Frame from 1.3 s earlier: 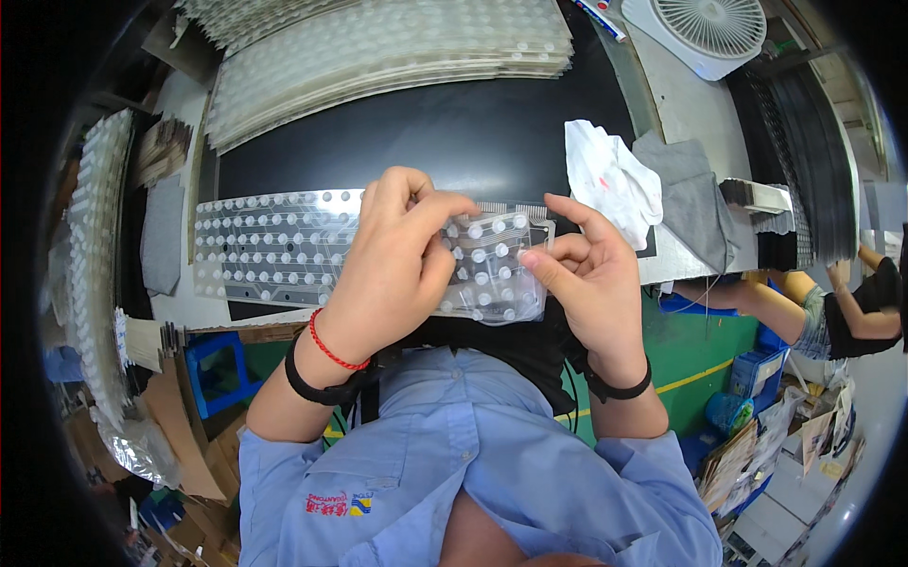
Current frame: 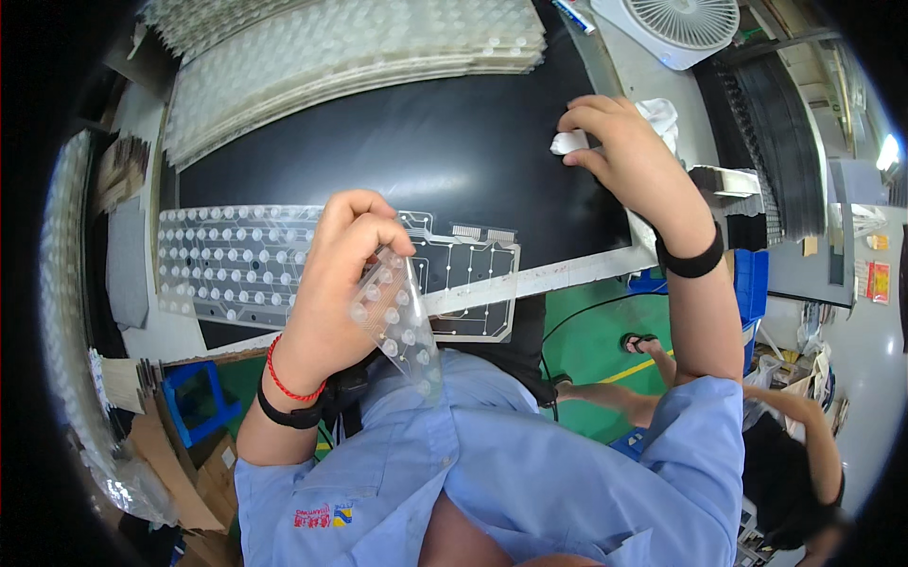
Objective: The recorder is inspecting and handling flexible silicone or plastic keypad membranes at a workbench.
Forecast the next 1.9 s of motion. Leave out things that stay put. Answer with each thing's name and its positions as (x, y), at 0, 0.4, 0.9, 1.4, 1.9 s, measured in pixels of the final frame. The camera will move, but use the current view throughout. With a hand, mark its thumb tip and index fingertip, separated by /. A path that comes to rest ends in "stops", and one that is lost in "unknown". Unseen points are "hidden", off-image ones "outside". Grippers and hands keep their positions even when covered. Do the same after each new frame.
small white wiping pad: (570, 142) (499, 245) (447, 251) (508, 256) (480, 250)
left hand: (396, 275)/(401, 251) (406, 287)/(411, 269) (403, 289)/(412, 264) stops
right hand: (576, 151)/(566, 118) (502, 258)/(498, 237) (478, 268)/(466, 241) (524, 270)/(513, 248) (498, 263)/(487, 243)

